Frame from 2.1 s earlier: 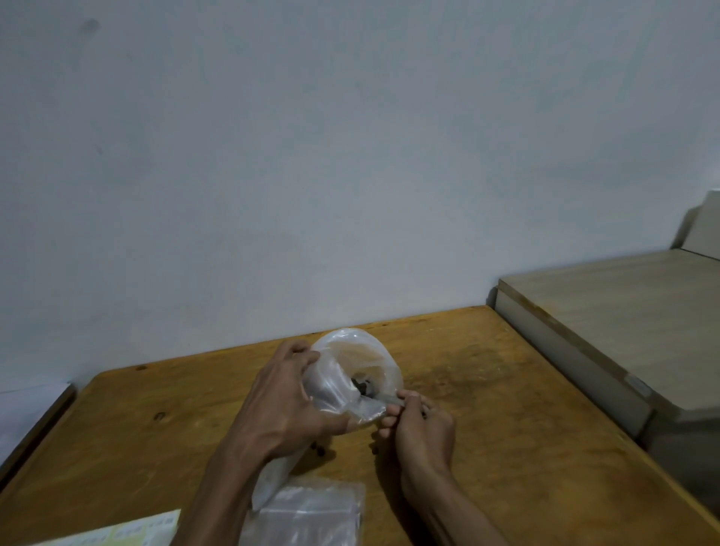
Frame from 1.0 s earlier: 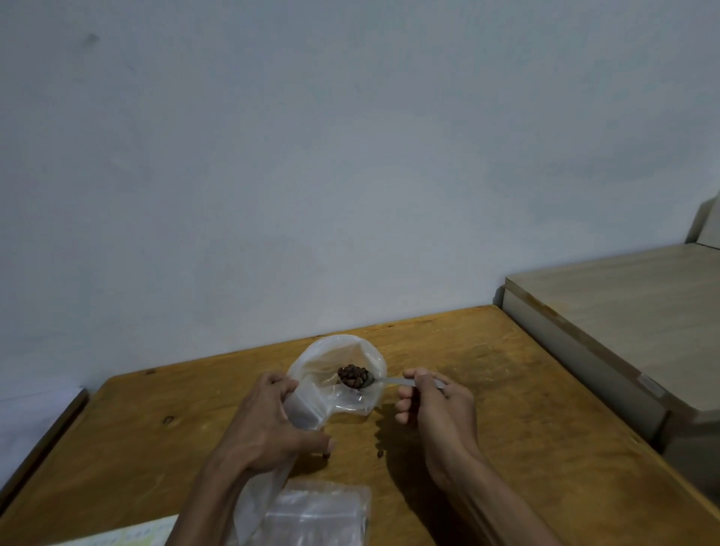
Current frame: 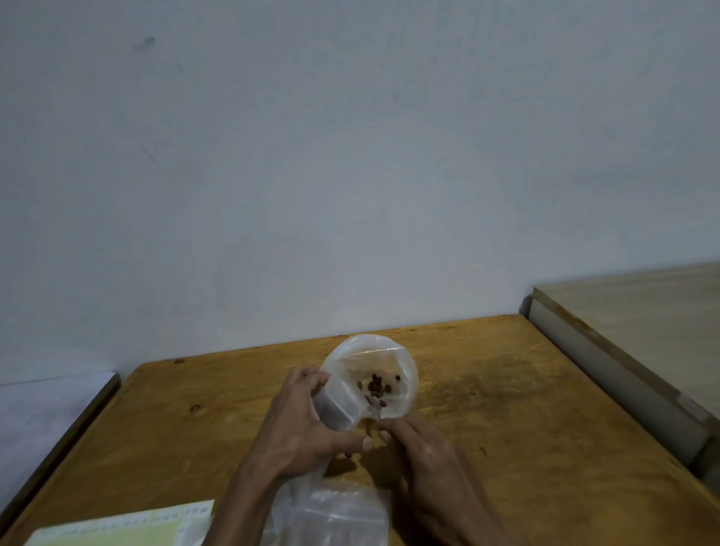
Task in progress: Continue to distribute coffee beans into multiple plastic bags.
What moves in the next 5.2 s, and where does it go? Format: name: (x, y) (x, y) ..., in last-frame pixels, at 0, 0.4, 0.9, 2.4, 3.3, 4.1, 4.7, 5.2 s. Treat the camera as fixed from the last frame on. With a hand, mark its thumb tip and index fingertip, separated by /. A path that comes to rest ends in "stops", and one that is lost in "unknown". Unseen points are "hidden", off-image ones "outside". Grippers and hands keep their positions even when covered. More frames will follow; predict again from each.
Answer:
metal spoon: (377, 423) (391, 398) (399, 401) (410, 389) (408, 402) (426, 401) (414, 402) (426, 393)
wide-open clear plastic supply bag: (375, 374) (375, 374) (372, 377) (381, 377) (400, 371) (390, 381) (392, 373) (382, 376)
zip bag of coffee beans: (315, 456) (317, 451) (319, 460) (332, 457) (317, 437) (309, 451) (304, 440) (300, 457)
left hand: (373, 438)/(331, 366) (376, 437)/(330, 360) (374, 442)/(333, 367) (388, 441)/(342, 359) (372, 440)/(341, 350) (364, 458)/(324, 370) (361, 443)/(333, 356) (353, 463)/(316, 374)
right hand: (379, 441)/(368, 426) (398, 402)/(388, 399) (404, 415)/(395, 411) (419, 398)/(403, 391) (429, 405)/(418, 400) (450, 396)/(433, 396) (437, 401)/(422, 399) (453, 392)/(439, 391)

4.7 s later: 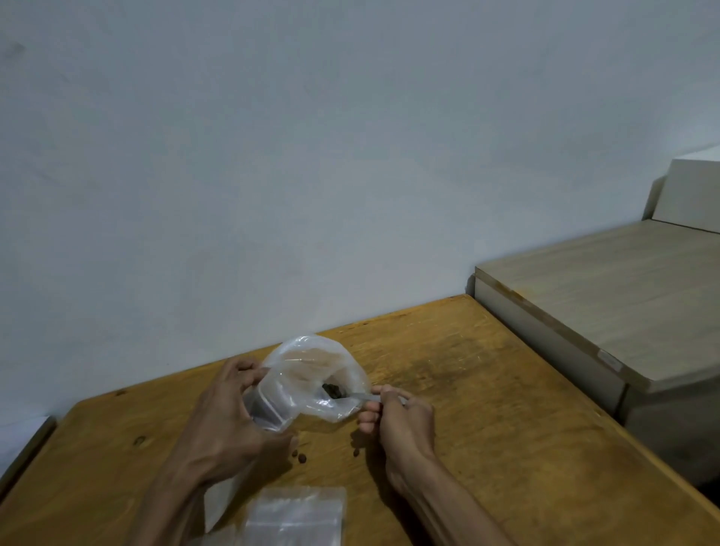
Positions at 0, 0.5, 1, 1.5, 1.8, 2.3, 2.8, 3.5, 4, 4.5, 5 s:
metal spoon: (362, 396) (372, 386) (368, 391) (355, 389) (359, 382) (367, 379) (359, 381) (382, 373) (358, 358) (288, 343) (394, 346)
wide-open clear plastic supply bag: (316, 375) (314, 378) (311, 386) (311, 385) (317, 382) (319, 382) (316, 383) (308, 361) (303, 335) stops
zip bag of coffee beans: (245, 456) (246, 473) (247, 478) (253, 479) (258, 481) (264, 482) (260, 479) (261, 448) (248, 422) (259, 415) (272, 392)
left hand: (305, 448)/(271, 365) (302, 469)/(261, 384) (306, 462)/(257, 391) (309, 457)/(265, 391) (310, 471)/(274, 400) (309, 467)/(275, 398) (310, 445)/(265, 382) (311, 406)/(264, 379) (298, 389)/(252, 341) (305, 387)/(253, 336) (312, 368)/(256, 319)
right hand: (385, 391)/(371, 392) (398, 380)/(384, 381) (401, 384)/(384, 387) (383, 376)/(366, 380) (387, 371)/(370, 376) (398, 369)/(383, 372) (388, 366)/(373, 371) (413, 360)/(398, 364) (390, 343)/(373, 349) (292, 331)/(280, 337) (404, 338)/(394, 338)

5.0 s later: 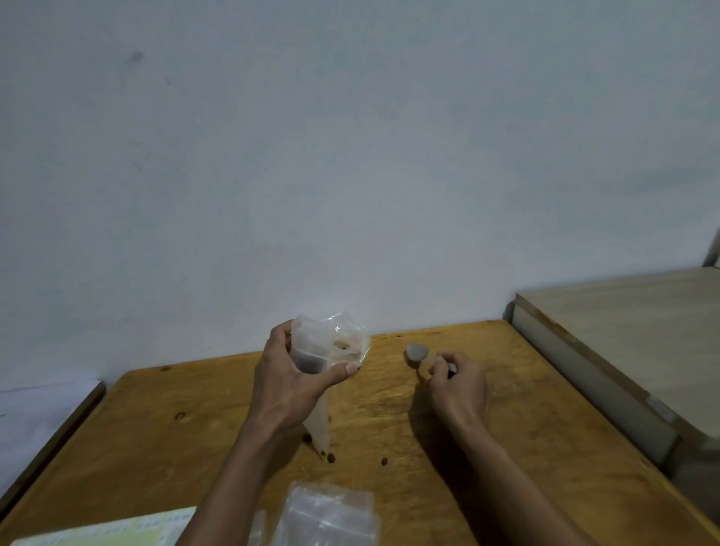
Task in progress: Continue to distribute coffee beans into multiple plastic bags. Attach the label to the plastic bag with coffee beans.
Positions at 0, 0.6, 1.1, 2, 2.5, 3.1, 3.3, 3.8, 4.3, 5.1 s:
metal spoon: (429, 361) (408, 356) stops
zip bag of coffee beans: (315, 388) (311, 409) (225, 431) outside outside outside outside outside outside (143, 402)
small white label sticker: hidden hidden hidden hidden hidden outside outside outside outside (146, 381)
left hand: (356, 371)/(305, 317) (349, 370)/(291, 337) (223, 399)/(184, 368) outside outside outside outside outside outside (136, 406)/(117, 394)
right hand: (442, 355)/(432, 354) (350, 399)/(345, 371) (266, 414)/(259, 424) outside outside outside outside outside outside/(1, 505) (142, 399)/(163, 392)

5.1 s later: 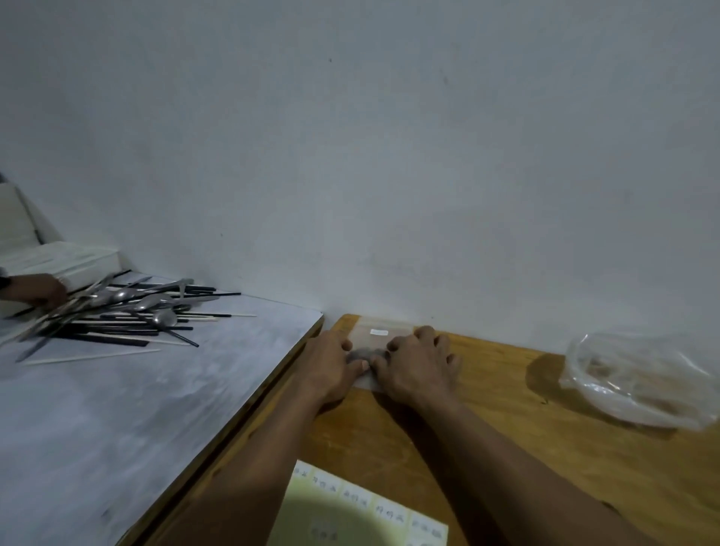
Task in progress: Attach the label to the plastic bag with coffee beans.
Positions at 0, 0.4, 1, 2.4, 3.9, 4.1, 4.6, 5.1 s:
zip bag of coffee beans: outside outside outside (144, 485) (296, 532) (312, 506) (445, 363) (451, 364)
small white label sticker: hidden hidden hidden (246, 544) (292, 441) (313, 425) (460, 321) (465, 344)
left hand: (367, 355)/(348, 334) (381, 451)/(357, 446) (419, 536)/(393, 534) (84, 398)/(102, 401) (296, 432)/(264, 419) (313, 421)/(287, 391) (455, 382)/(411, 323) (447, 376)/(434, 362)
right hand: (375, 350)/(389, 349) (409, 453)/(425, 449) (446, 516)/outside (285, 521)/(261, 527) (296, 424)/(338, 409) (321, 403)/(349, 406) (447, 358)/(466, 332) (458, 362)/(462, 353)

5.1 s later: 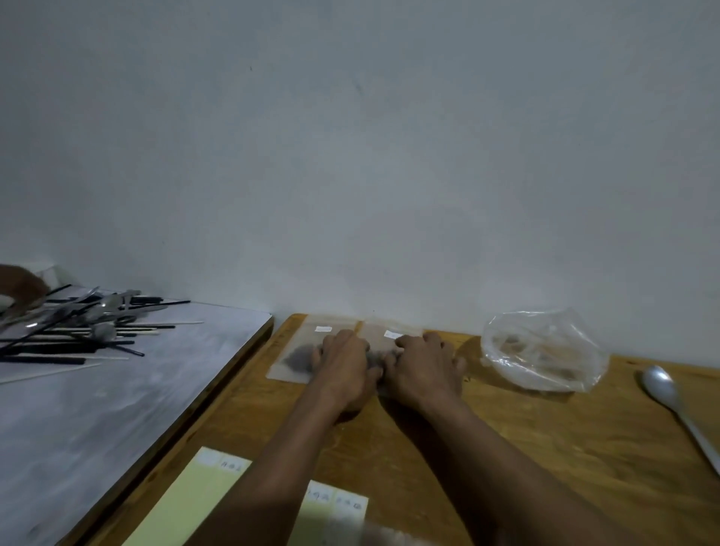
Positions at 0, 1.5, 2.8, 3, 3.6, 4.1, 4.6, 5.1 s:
zip bag of coffee beans: (382, 353) (385, 371) stops
zip bag of coffee beans: hidden outside outside outside (238, 499) (303, 327) (313, 348) (306, 365)
small white label sticker: hidden hidden (200, 453) (233, 437) (255, 410) (314, 295) (321, 325) (320, 334)
left hand: (379, 365)/(370, 353) (182, 391)/(199, 403) (193, 412)/(216, 417) (234, 429)/(233, 412) (254, 405)/(230, 386) (302, 339)/(279, 309) (307, 344)/(293, 328) (362, 482)/(339, 461)
right hand: (388, 352)/(396, 342) (286, 395)/(296, 401) (221, 428)/(233, 439) (242, 422)/(256, 426) (263, 467)/(279, 428) (304, 347)/(331, 307) (322, 342)/(339, 327) (376, 459)/(388, 449)

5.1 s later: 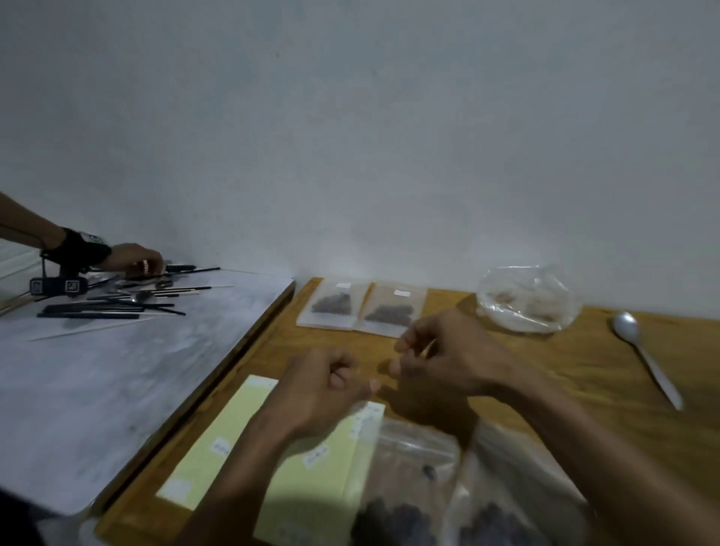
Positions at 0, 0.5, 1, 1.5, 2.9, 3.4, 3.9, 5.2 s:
zip bag of coffee beans: (403, 495) (388, 512) (344, 376) (192, 377) (283, 390) (286, 378) (390, 293) (412, 317)
zip bag of coffee beans: (512, 501) (512, 501) (512, 501) (512, 501) (512, 501) (512, 501) hidden outside
small white label sticker: hidden hidden hidden hidden (279, 338) (278, 325) (391, 266) (419, 297)
left hand: (381, 384)/(363, 374) (396, 414)/(382, 395) (331, 309)/(331, 307) (160, 321)/(165, 320) (277, 336)/(266, 329) (274, 320)/(263, 310) (398, 308)/(373, 278) (502, 444)/(487, 441)
right hand: (392, 366)/(401, 360) (407, 412)/(411, 417) (354, 304)/(354, 284) (264, 324)/(283, 344) (272, 329)/(285, 334) (303, 341)/(315, 323) (402, 289)/(409, 282) (519, 439)/(514, 410)

